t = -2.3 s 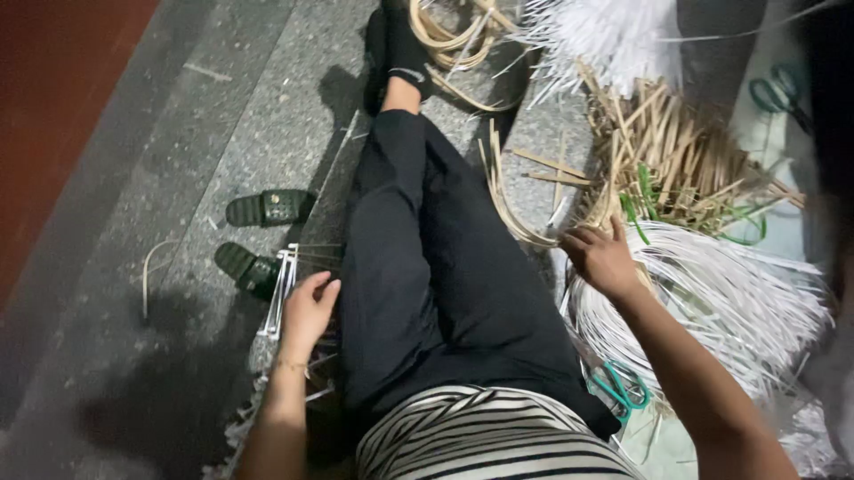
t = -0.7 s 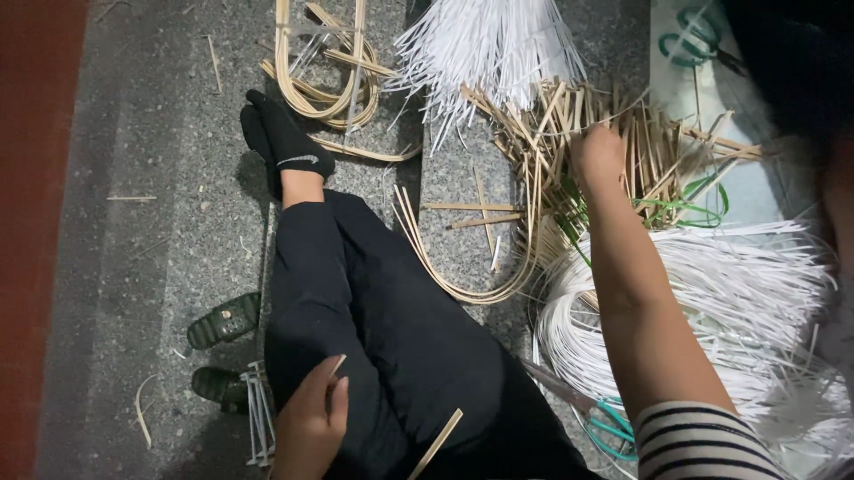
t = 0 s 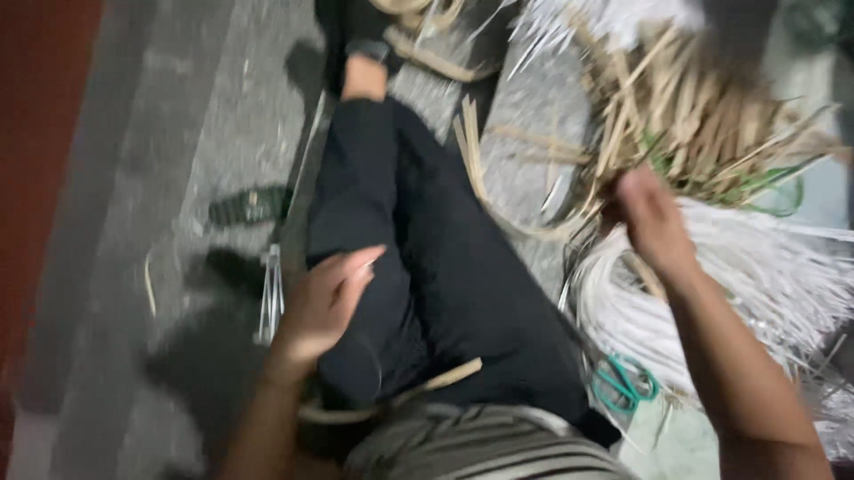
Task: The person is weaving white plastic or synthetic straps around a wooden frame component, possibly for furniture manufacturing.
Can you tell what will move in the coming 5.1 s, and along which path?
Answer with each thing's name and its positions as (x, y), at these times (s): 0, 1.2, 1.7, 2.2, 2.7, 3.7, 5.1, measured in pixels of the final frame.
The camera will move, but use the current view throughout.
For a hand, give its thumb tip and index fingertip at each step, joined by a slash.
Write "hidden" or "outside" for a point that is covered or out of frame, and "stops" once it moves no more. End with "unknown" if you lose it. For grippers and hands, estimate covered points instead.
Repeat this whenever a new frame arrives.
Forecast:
U-shaped wooden strip: (340, 416) (263, 376) (276, 363) (321, 339) (308, 345) (270, 360) (264, 361)
short flat wooden stick: hidden (434, 326) (438, 325) (441, 323) (452, 344) (435, 346) (433, 340)
white plastic strap: hidden hidden hidden hidden hidden (384, 153) (358, 199)
left hand: (368, 267)/(379, 247) (423, 312)/(425, 305) (430, 317)/(440, 301) (438, 309)/(443, 297) (441, 308)/(444, 297) (427, 308)/(426, 301) (433, 300)/(427, 285)
right hand: (626, 182)/(616, 201) (434, 339)/(439, 340) (436, 333)/(436, 337) (452, 330)/(451, 328) (588, 311)/(592, 309) (336, 102)/(336, 91) (485, 269)/(488, 253)

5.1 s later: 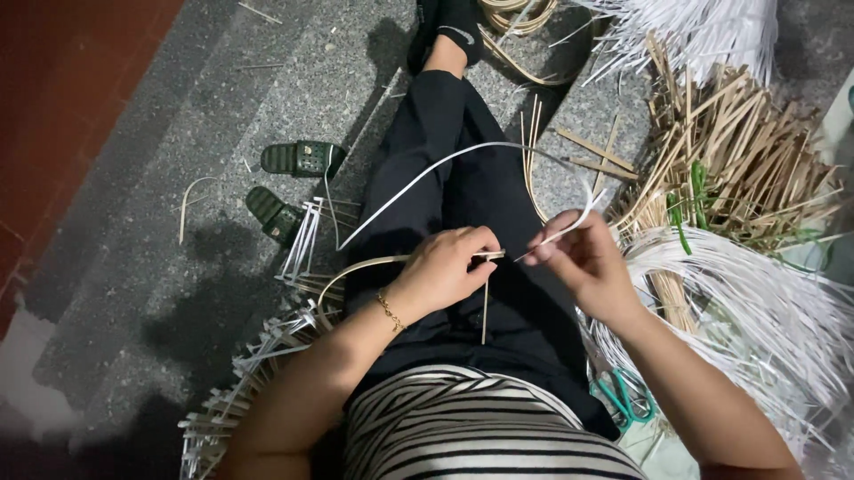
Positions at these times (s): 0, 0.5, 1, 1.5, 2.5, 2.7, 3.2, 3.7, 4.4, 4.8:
white plastic strap: (447, 159) (455, 163) (436, 162) (443, 158) (467, 201) (422, 234) (435, 176) (428, 177) (433, 332) (467, 317)
left hand: (493, 267)/(491, 251) (492, 266)/(490, 248) (496, 268)/(491, 265) (493, 263)/(499, 257) (500, 264)/(498, 259) (499, 259)/(492, 258) (505, 270)/(498, 267) (496, 261)/(502, 254) stops
right hand: (549, 247)/(556, 231) (523, 264)/(526, 258) (508, 234)/(509, 237) (503, 253)/(494, 236) (558, 256)/(571, 234) (536, 278)/(548, 266) (507, 251)/(511, 249) (495, 260)/(502, 265) (502, 272)/(495, 254) (511, 292)/(506, 300)

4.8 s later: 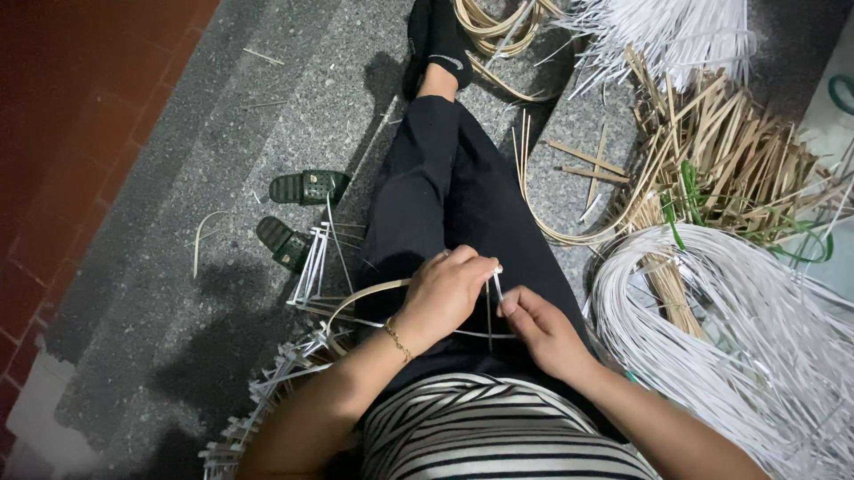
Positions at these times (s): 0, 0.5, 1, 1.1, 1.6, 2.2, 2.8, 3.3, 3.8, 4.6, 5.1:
U-shaped wooden strip: (335, 312) (337, 337) (330, 325) (333, 335) (343, 315) (366, 367) (341, 296) (341, 324) (342, 336) (337, 319) (351, 298)
short flat wooden stick: (488, 315) (498, 334) (492, 324) (496, 330) (487, 327) (487, 335) (483, 314) (496, 322) (493, 332) (490, 327) (478, 291)
white plastic strap: (467, 333) (502, 280) (378, 318) (502, 280) (555, 194) (564, 208) (567, 268) (569, 257) (551, 238) (578, 228) (571, 267)
left hand: (485, 273)/(493, 267) (498, 313)/(501, 301) (486, 294)/(485, 292) (498, 307)/(502, 301) (480, 296)/(481, 288) (477, 271)/(478, 265) (479, 273)/(475, 269) (508, 270)/(498, 266) (510, 278)/(503, 276) (491, 288)/(482, 284) (474, 272)/(479, 263)
right hand: (509, 306)/(505, 315) (495, 262)/(507, 265) (504, 293)/(513, 294) (503, 261)/(520, 262) (650, 99)/(641, 84) (484, 316)/(463, 298) (846, 256)/(825, 225) (567, 286)/(559, 301) (558, 252)/(552, 258) (499, 261)/(501, 279) (482, 332)/(475, 316)

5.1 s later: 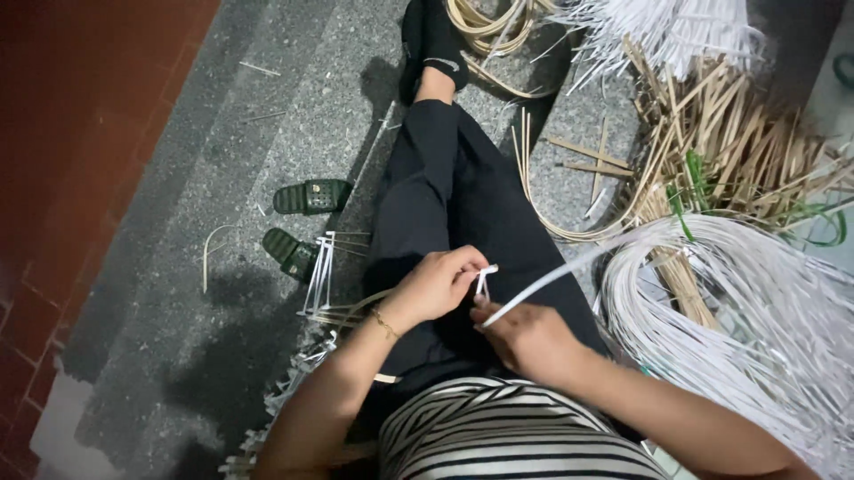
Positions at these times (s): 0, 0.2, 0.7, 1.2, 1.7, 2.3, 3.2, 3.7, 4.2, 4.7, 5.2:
U-shaped wooden strip: (358, 307) (361, 307) (351, 322) (361, 381) (362, 384) (363, 411) (346, 392) (364, 400) (359, 402) (360, 418) (367, 413)
short flat wooden stick: (483, 293) (481, 290) (488, 321) (466, 312) (486, 295) (485, 282) (475, 317) (502, 343) (514, 358) (519, 338) (521, 332)
white plastic strap: (574, 264) (570, 281) (516, 323) (580, 247) (589, 186) (656, 203) (531, 342) (587, 338) (534, 339) (598, 339) (592, 317)
left hand: (477, 274)/(482, 265) (474, 279)/(473, 266) (472, 287)/(477, 281) (451, 258)/(444, 254) (452, 294)/(463, 292) (459, 269)/(467, 273) (407, 290)/(401, 282) (433, 327)/(426, 321) (429, 327)/(422, 325) (440, 316)/(433, 317) (447, 316)/(442, 317)
right hand: (488, 334)/(481, 318) (488, 342)/(472, 318) (483, 241)/(480, 259) (749, 205)/(731, 210) (509, 302)/(481, 284) (507, 304)/(499, 300) (639, 317)/(634, 303) (453, 304)/(463, 310) (446, 303)/(440, 309) (454, 368)/(446, 378) (456, 352)/(446, 364)

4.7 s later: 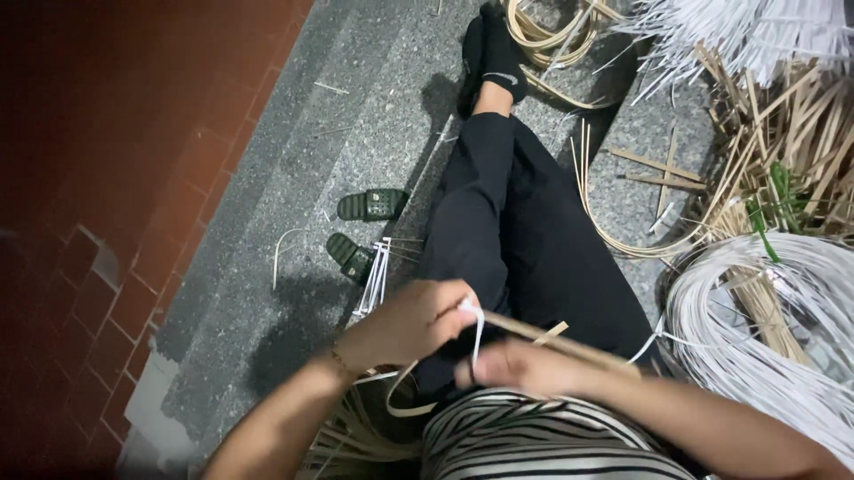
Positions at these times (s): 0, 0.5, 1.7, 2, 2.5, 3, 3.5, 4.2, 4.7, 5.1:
U-shaped wooden strip: (392, 407) (399, 403) (379, 406) (379, 405) (379, 382) (385, 400) (383, 398) (391, 390) (394, 390) (388, 395)
short flat wooden stick: (554, 341) (557, 336) (530, 306) (501, 307) (521, 330) (500, 310) (541, 339) (543, 349) (547, 351) (557, 363)
white plastic strap: (640, 349) (636, 325) (622, 358) (596, 365) (507, 316) (504, 304) (502, 292) (508, 288) (507, 293) (503, 300)
left hand: (474, 314)/(467, 315) (481, 315)/(476, 316) (474, 300)/(472, 302) (475, 302)/(458, 298) (456, 308)/(453, 305) (482, 319)/(473, 316) (486, 330)/(471, 322) (487, 330)/(475, 327) (491, 335)/(476, 331) (491, 335)/(482, 332)
right hand: (487, 368)/(479, 378) (490, 352)/(480, 364) (506, 372)/(494, 368) (512, 354)/(489, 332) (669, 264)/(650, 256) (517, 329)/(531, 329) (529, 266)/(531, 275) (529, 269)/(527, 279) (527, 285)/(530, 290) (511, 304)/(511, 309)

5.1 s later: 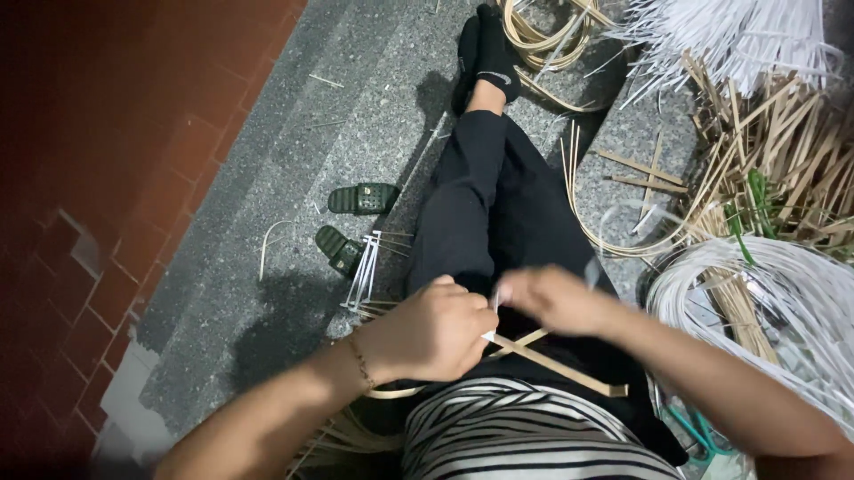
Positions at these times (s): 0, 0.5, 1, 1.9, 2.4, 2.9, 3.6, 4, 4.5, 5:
U-shaped wooden strip: (380, 393) (388, 390) (387, 394) (385, 402) (384, 399) (386, 394) (398, 394) (399, 396) (391, 396) (389, 398)
short flat wooden stick: (550, 364) (554, 374) (552, 386) (555, 329) (554, 336) (559, 349) (547, 344) (547, 361) (533, 332) (524, 313)
white plastic strap: (496, 301) (504, 294) (679, 235) (502, 348) (504, 345) (592, 320) (515, 295) (513, 305) (514, 300) (505, 327)
left hand: (485, 335)/(476, 332) (494, 349)/(484, 340) (491, 352)/(478, 347) (494, 318)/(482, 322) (496, 320)/(483, 322) (503, 326)/(490, 327) (498, 330)/(478, 329) (502, 337)/(489, 334) (499, 326)/(483, 325) (490, 314)/(477, 319)
right hand: (505, 306)/(504, 311) (527, 280)/(521, 276) (511, 328)/(505, 325) (519, 389)/(504, 390) (514, 375)/(496, 375) (515, 359)/(498, 352) (543, 293)/(537, 299) (538, 290)/(535, 302) (542, 299)/(540, 306) (533, 353)/(522, 351)

